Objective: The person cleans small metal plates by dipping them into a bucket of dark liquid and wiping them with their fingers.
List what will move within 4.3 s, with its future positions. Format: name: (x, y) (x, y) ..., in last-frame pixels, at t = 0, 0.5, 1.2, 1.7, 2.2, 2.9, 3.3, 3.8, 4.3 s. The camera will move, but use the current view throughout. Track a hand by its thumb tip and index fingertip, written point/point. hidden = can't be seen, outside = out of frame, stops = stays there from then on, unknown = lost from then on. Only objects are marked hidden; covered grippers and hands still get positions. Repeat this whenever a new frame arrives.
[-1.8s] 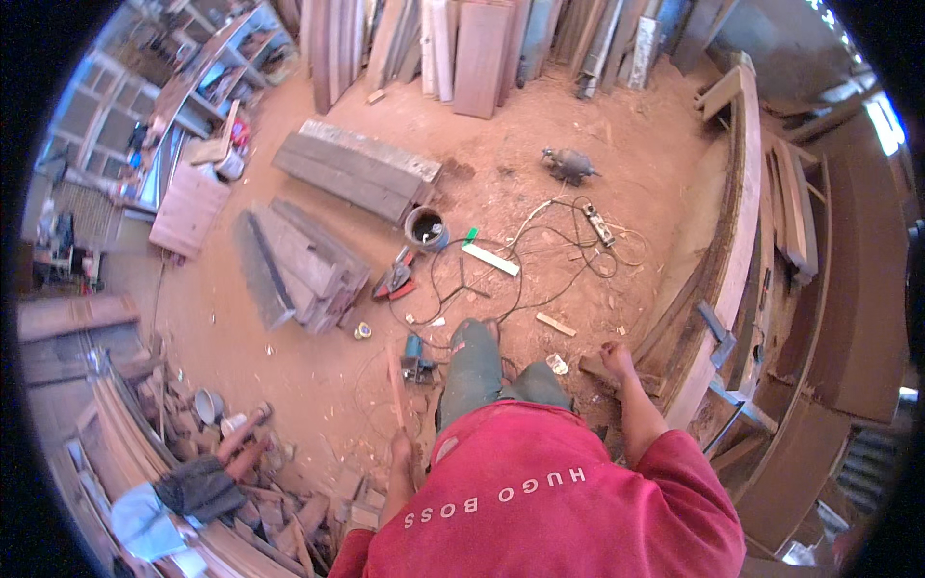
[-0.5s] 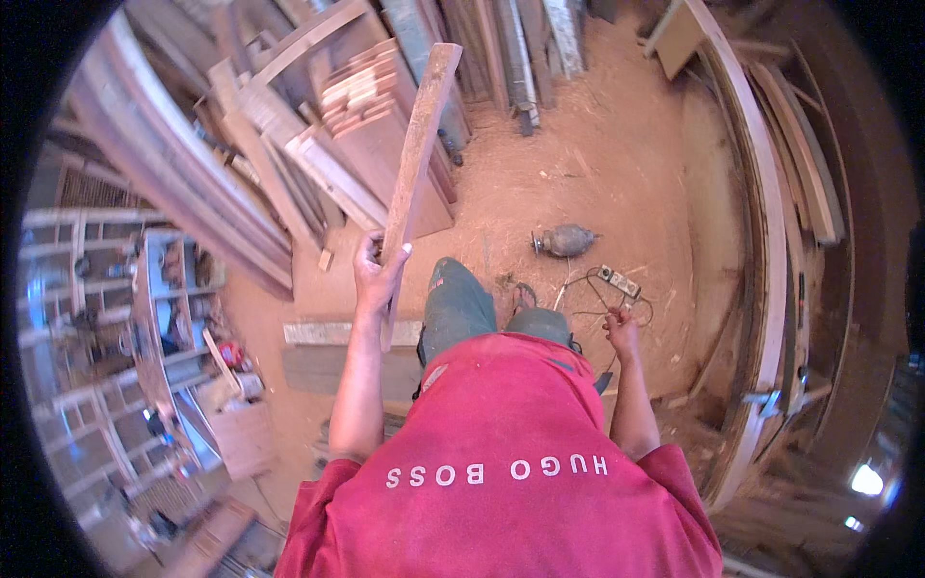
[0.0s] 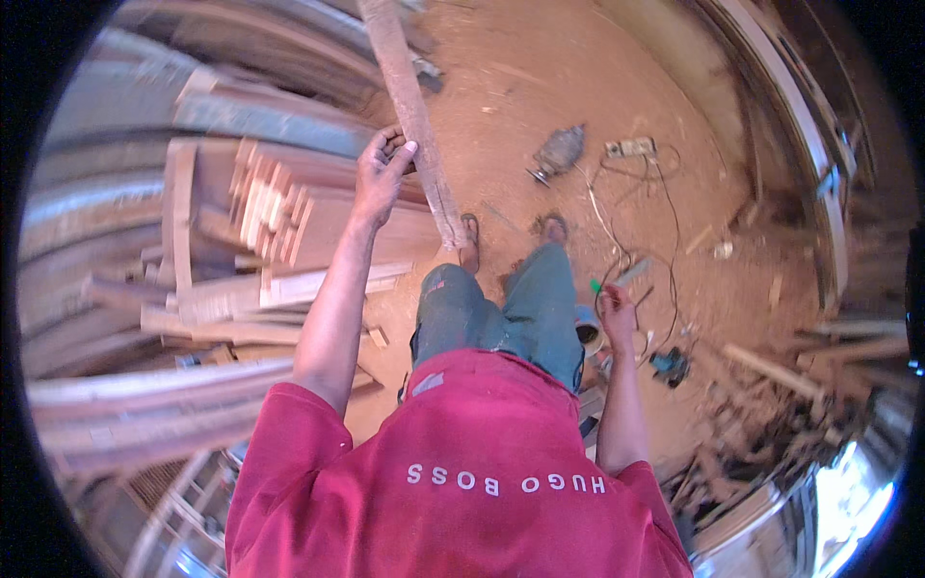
long wooden stick: (415, 123) (563, 210) (560, 220) (564, 200) (563, 190) stops
grey grinder motor with disc: (559, 152) (559, 152) (563, 145) (571, 141) (581, 131) stops
left hand: (417, 144)/(415, 131) (545, 270)/(545, 261) (560, 169)/(551, 136) (571, 163)/(561, 128) (579, 149)/(570, 117) (530, 229)/(525, 226) (584, 187)/(583, 180) (576, 165)/(587, 149) (572, 173)/(588, 162)
right hand: (610, 293)/(611, 285) (546, 288)/(570, 275) (538, 273)/(552, 266) (541, 251)/(553, 245) (544, 233)/(557, 228) (559, 252)/(566, 253) (594, 195)/(597, 197) (607, 171)/(610, 181) (627, 209)/(632, 212)

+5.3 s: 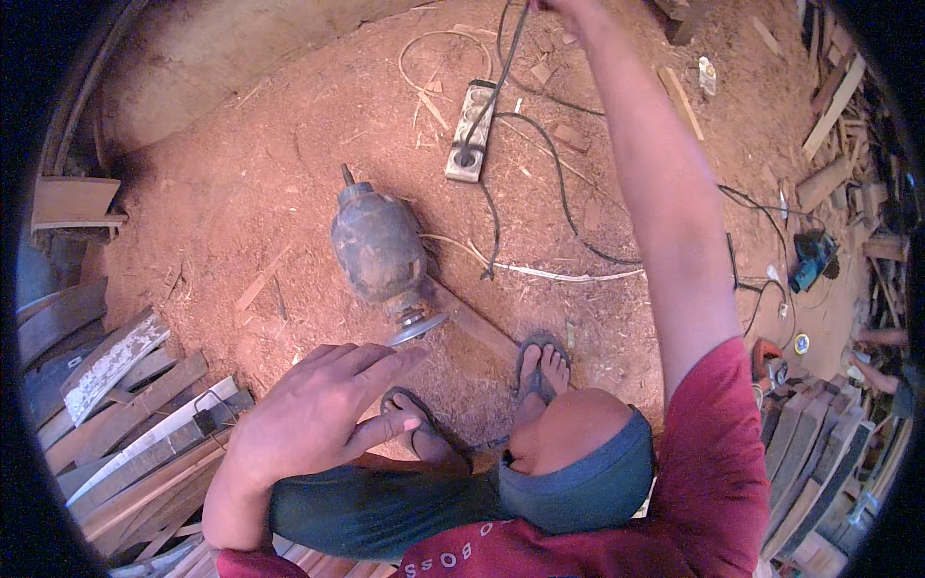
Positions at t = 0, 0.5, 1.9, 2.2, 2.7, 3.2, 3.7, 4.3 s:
white power strip: (471, 130) (571, 52) (555, 76) stops
black grinder power cord: (556, 162) (556, 162) (595, 161) (544, 94) (344, 115) (483, 104) (477, 116) (484, 120)
long black power tool cord: (520, 29) (608, 17) (612, 62) stops
left hand: (417, 432)/(421, 355) (411, 454)/(416, 376) (387, 446)/(384, 370) (400, 443)/(402, 367) (410, 430)/(410, 365) (414, 417)/(423, 351) (396, 424)/(397, 363) (402, 404)/(403, 346)
right hand: outside outside (753, 142)/(731, 136) outside/(705, 0) outside (606, 45)/(615, 39) (581, 73)/(591, 73) (571, 79)/(576, 71)

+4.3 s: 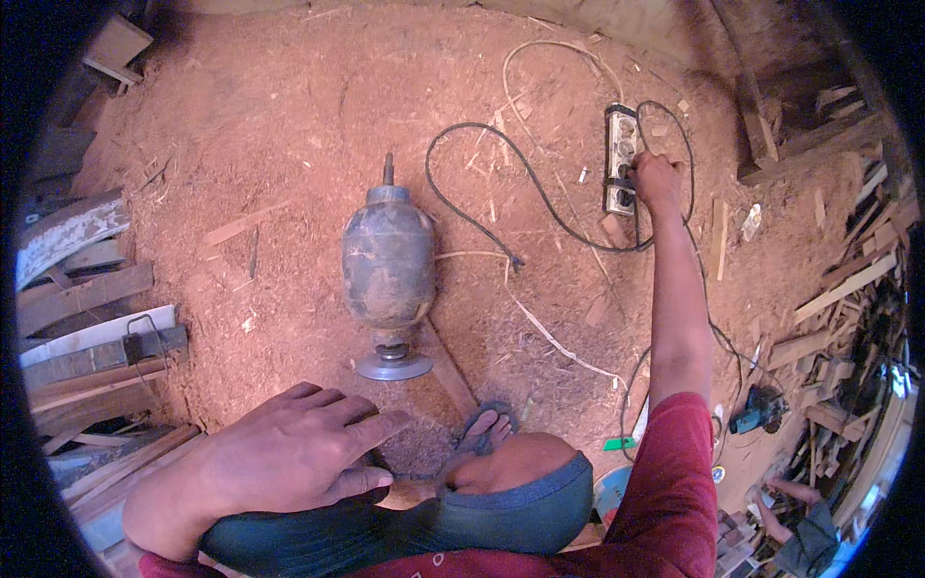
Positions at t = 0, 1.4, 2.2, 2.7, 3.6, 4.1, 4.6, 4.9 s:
long wooden stick: (462, 394) (462, 394) (448, 364) (440, 347) (447, 314) (445, 323) (460, 367) (460, 367)
grey grinder motor with disc: (389, 264) (384, 276) (384, 249) (386, 239) (389, 216) stops
black grinder power cord: (523, 160) (530, 180) stops
left hand: (388, 491)/(396, 424) (388, 286)/(366, 217) (388, 256)/(360, 219) (403, 273)/(357, 214) (403, 248)/(366, 198) (327, 200)/(331, 193) (262, 158)/(259, 152) (266, 158)/(264, 150)
right hand: (630, 169)/(638, 164) (537, 471)/(544, 455) (400, 346)/(404, 307) (446, 374)/(461, 343) (443, 350)/(461, 326) (454, 357)/(470, 338) (636, 496)/(651, 495) (628, 498)/(635, 496)

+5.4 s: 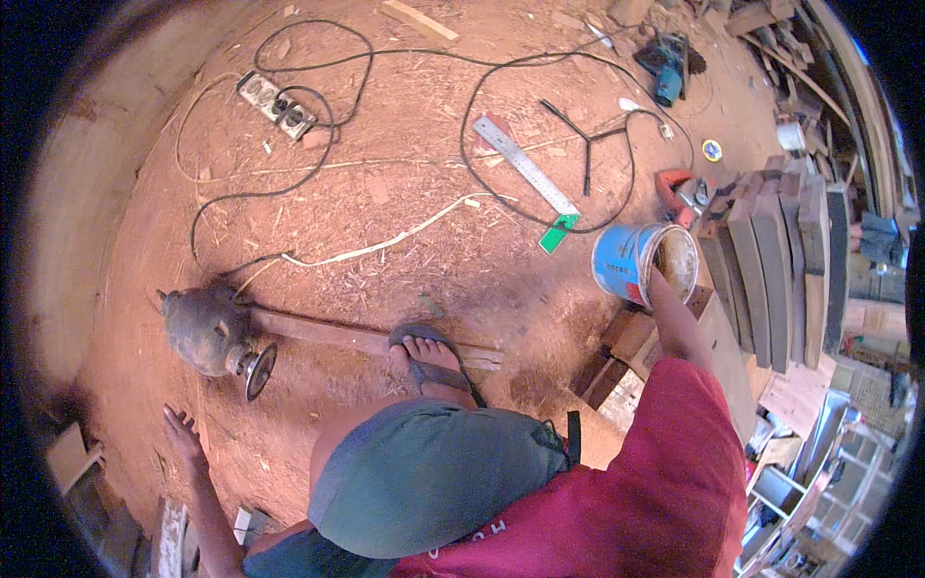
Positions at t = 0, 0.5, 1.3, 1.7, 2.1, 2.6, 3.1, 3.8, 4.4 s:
blue bucket: (645, 263) (645, 263) (645, 263) (645, 263) (645, 263) (650, 267) (633, 271) (384, 234) (333, 219)
left hand: (165, 412)/(166, 407) (169, 409)/(168, 400) (169, 408)/(167, 400) (171, 389)/(168, 378) (182, 395)/(179, 384) (181, 371)/(179, 359) (174, 375)/(172, 360) (169, 378)/(161, 363) (167, 395)/(163, 382)
right hand: (628, 260)/(635, 254) (621, 252)/(628, 248) (658, 241)/(643, 241) (652, 253)/(658, 258) (651, 242)/(649, 248) (649, 276)/(647, 271) (633, 299)/(654, 295) (442, 284)/(431, 280) (380, 252)/(372, 251)

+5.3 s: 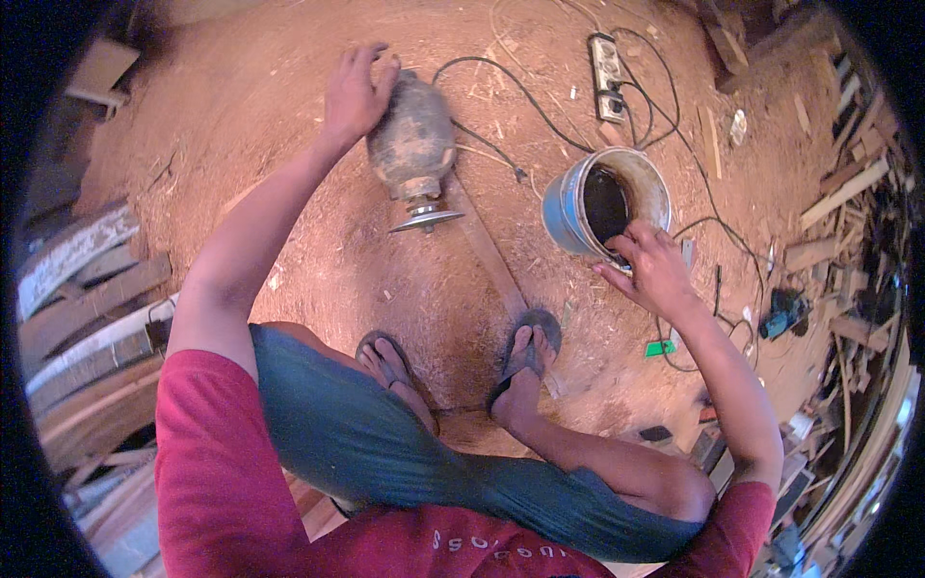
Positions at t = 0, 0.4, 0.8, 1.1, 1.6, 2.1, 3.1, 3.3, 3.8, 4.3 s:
black grinder power cord: (520, 87) (519, 94) (526, 113) (511, 75) stops
small metal plate: hidden (626, 296) (643, 298) (642, 298) (668, 261) (654, 250) (599, 198) (590, 201) hidden hidden
left hand: (388, 69)/(381, 59) (489, 150)/(495, 148) (477, 94)/(472, 93) (472, 84)/(463, 82) (342, 117)/(374, 132) (344, 146)/(375, 144) (350, 264)/(341, 248) (377, 319)/(373, 306) (419, 371)/(416, 355) (416, 372)/(416, 357)
right hand: (603, 268)/(617, 250) (610, 292)/(621, 272) (623, 293)/(635, 276) (628, 290)/(636, 273) (648, 255)/(653, 241) (636, 241)/(643, 230) (603, 209)/(605, 193) (593, 211)/(591, 194) (581, 213)/(587, 205) (589, 206)/(584, 194)

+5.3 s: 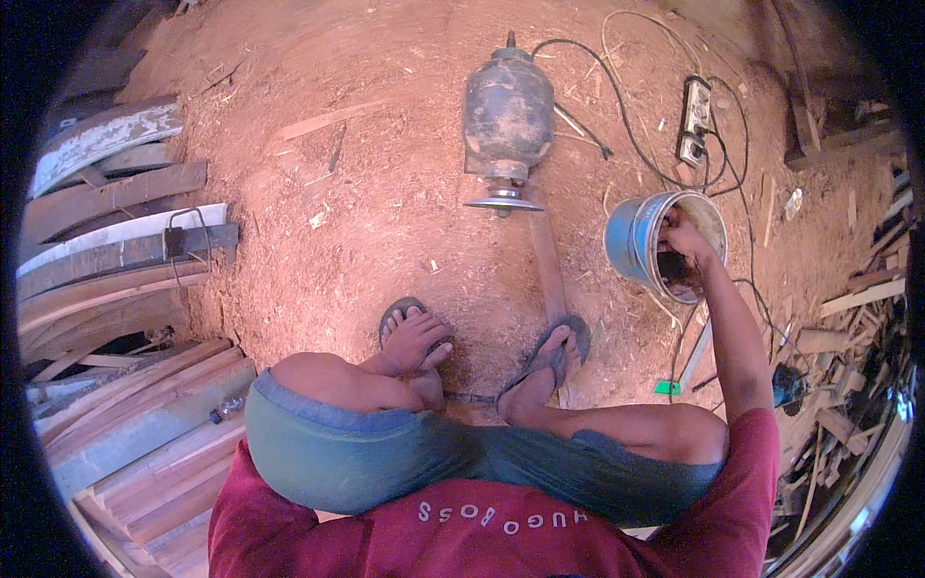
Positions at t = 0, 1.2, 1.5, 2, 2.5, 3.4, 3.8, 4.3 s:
small metal plate: hidden (688, 237) (684, 212) (505, 208) (502, 209) (703, 211) hidden hidden
right hand: (648, 232)/(643, 220) (688, 241)/(690, 232) (680, 224)/(686, 210) (524, 220)/(520, 202) (517, 221)/(513, 205) (706, 199)/(702, 197) (650, 232)/(651, 225) (649, 239)/(647, 234)

